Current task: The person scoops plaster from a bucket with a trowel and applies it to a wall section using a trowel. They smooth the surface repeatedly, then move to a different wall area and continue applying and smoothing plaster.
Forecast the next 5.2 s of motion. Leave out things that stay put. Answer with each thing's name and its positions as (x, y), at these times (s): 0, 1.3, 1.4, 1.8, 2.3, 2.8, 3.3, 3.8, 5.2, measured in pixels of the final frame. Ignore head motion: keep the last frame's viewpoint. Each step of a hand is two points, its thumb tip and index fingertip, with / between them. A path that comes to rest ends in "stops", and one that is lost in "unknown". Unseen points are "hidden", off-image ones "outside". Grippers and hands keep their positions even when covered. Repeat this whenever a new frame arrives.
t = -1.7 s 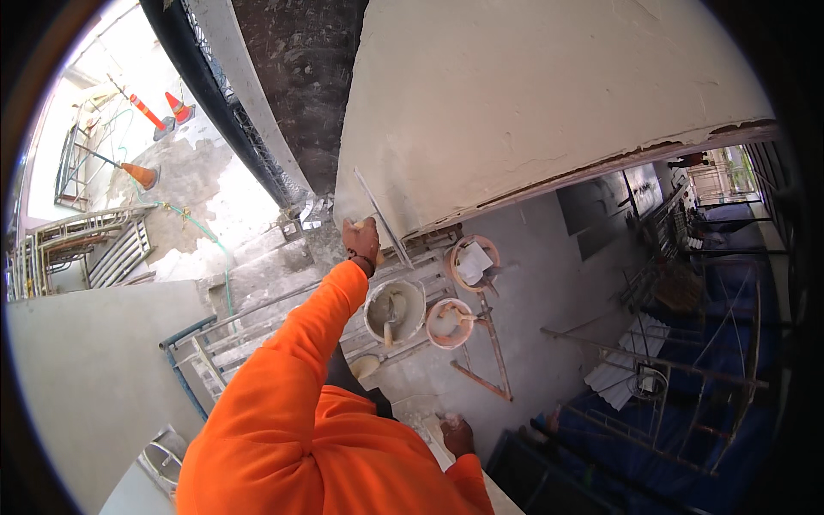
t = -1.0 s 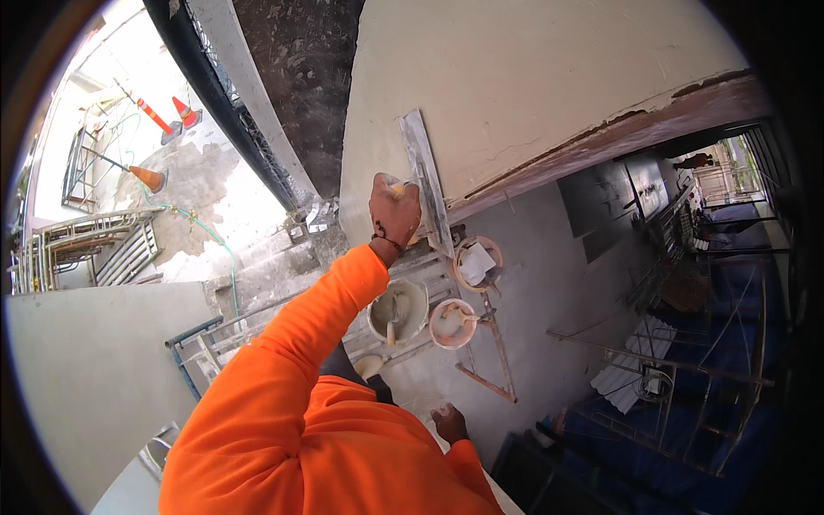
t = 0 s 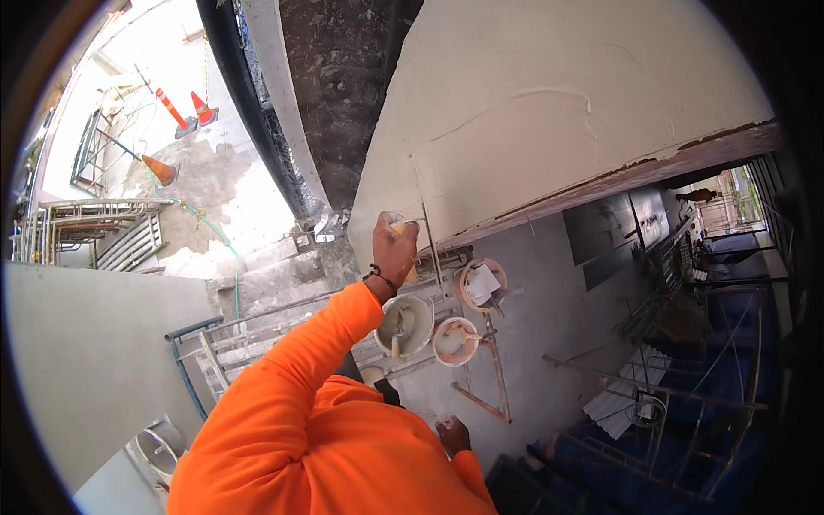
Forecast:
flat rectangular plastering trowel: (425, 229) (437, 122) (450, 120) (546, 111) (684, 260) (396, 105) (432, 74) outside (456, 64)
left hand: (415, 225)/(405, 222) (418, 122)/(409, 127) (429, 119)/(419, 123) (521, 118)/(497, 108) (623, 256)/(615, 221) (385, 104)/(377, 108) (416, 69)/(407, 74) outside (436, 58)/(417, 50)
right hand: (436, 422)/(445, 419) (421, 397)/(433, 395) (423, 388)/(434, 385) (421, 381)/(431, 376) (442, 400)/(453, 395) (430, 407)/(438, 405) (413, 404)/(423, 403) (418, 377)/(428, 376) (425, 412)/(433, 410)

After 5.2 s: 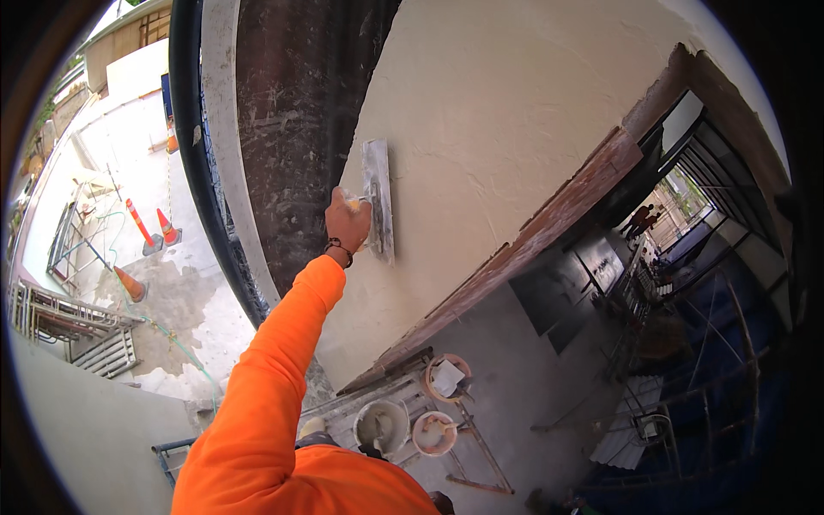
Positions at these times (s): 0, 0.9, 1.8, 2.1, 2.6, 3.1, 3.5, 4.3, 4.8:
flat rectangular plastering trowel: (379, 202) (533, 379) (364, 450) (338, 448) (338, 430) (358, 420) (366, 431) (358, 422) (365, 422)
wooden-handled scooping trowel: (379, 434) (379, 434) (379, 434) (379, 434) (393, 424) (390, 443) (376, 440) (377, 436) (387, 443)
left hand: (363, 200)/(349, 195) (497, 388)/(494, 363) (363, 463)/(368, 457) (335, 443)/(343, 445) (332, 426)/(341, 430) (355, 410)/(365, 417) (368, 422)/(377, 432) (375, 426)/(386, 422) (370, 415)/(378, 425)
right hand: (418, 497)/(426, 495) (420, 488)/(426, 485) (390, 482)/(394, 482) (375, 448)/(379, 448) (391, 433)/(391, 434) (390, 468)/(397, 458) (357, 465)/(371, 460) (378, 459)/(364, 452) (363, 454)/(365, 452)

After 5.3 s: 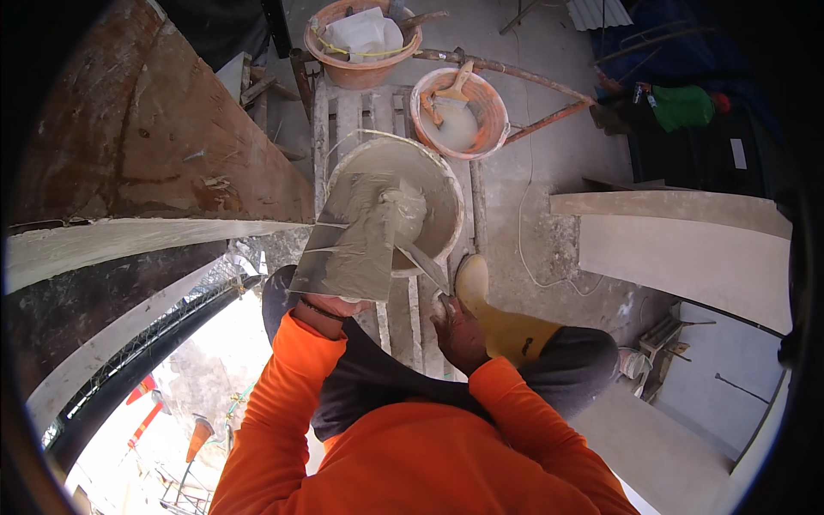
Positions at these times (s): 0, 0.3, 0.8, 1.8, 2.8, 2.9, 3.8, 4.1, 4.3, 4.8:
flat rectangular plastering trowel: (349, 239) (363, 249) (365, 251) (326, 275) (329, 267) (329, 267) (322, 263) hidden hidden hidden
wooden-handled scooping trowel: (422, 267) (417, 298) (415, 233) (384, 213) (389, 201) (387, 207) (394, 225) (414, 221) (406, 242) (421, 221)
left hand: (343, 227)/(376, 216) (354, 229)/(375, 213) (352, 235)/(373, 216) (316, 269)/(337, 255) (316, 257)/(337, 245) (315, 257)/(337, 244) (304, 258)/(327, 245) unknown
right hand: (436, 315)/(445, 296) (448, 339)/(457, 318) (430, 291)/(438, 262) (405, 223)/(400, 216) (405, 226)/(406, 224) (409, 227)/(410, 225) (419, 250)/(424, 235) (450, 275)/(450, 250) (434, 287)/(440, 263) (434, 271)/(442, 247)

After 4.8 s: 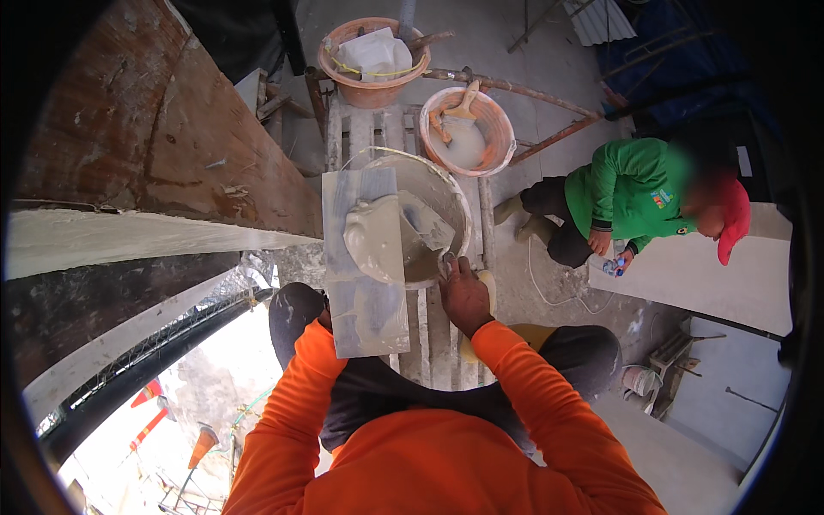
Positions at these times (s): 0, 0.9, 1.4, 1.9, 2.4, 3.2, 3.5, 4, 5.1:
wooden-handled scooping trowel: (430, 236) (413, 242) (402, 245) stops
right hand: (442, 285)/(449, 261) (546, 257)/(549, 230) (631, 233)/(620, 196) (595, 265)/(583, 223) (570, 246)/(559, 212) unknown

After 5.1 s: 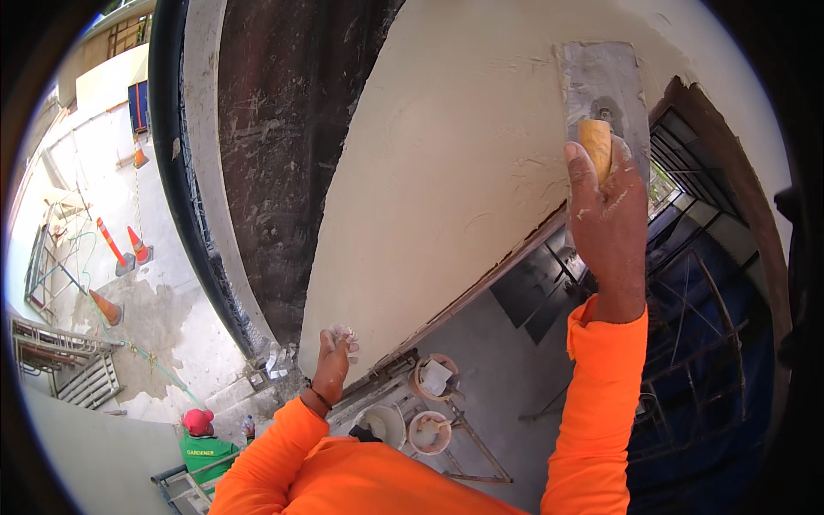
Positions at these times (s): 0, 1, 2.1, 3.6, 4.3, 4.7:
flat rectangular plastering trowel: (605, 122) (611, 204) (478, 259) (510, 27) (394, 150) (434, 63)
left hand: (346, 332)/(344, 332) (280, 439)/(268, 441) (248, 436)/(238, 435) (241, 444)/(231, 443) stops
right hand: (574, 148)/(595, 142) (594, 242)/(603, 210) (446, 296)/(466, 267) (477, 40)/(507, 24) (368, 176)/(382, 162) (400, 83)/(428, 66)

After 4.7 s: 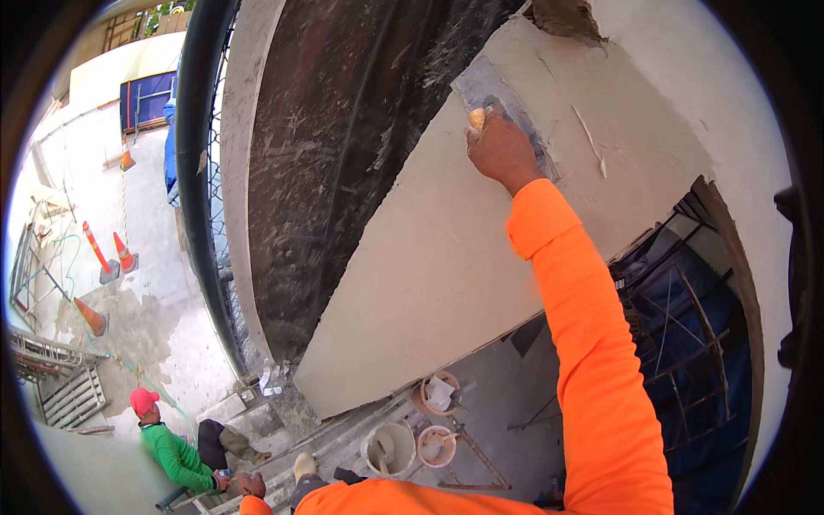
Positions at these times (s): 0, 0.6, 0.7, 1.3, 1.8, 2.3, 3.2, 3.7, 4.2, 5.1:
flat rectangular plastering trowel: (502, 118) (614, 130) (642, 142) (570, 116) (508, 85) (439, 151) (477, 4) (426, 184) (469, 132) (655, 173)
left hand: (259, 473)/(244, 471) (261, 451)/(250, 449) (263, 449)/(251, 447) (261, 464)/(248, 461) (258, 469)/(249, 470) (253, 471)/(242, 469) (259, 501)/(251, 504) (253, 463)/(244, 465) (253, 473)/(243, 474) (259, 439)/(249, 439)
right hand: (470, 134)/(493, 119) (593, 129)/(614, 120) (621, 135)/(641, 131) (544, 103)/(552, 113) (483, 72)/(500, 76) (408, 163)/(430, 152) (428, 14)/(454, 6) (395, 207)/(413, 188) (430, 149)/(458, 133) (631, 163)/(651, 166)

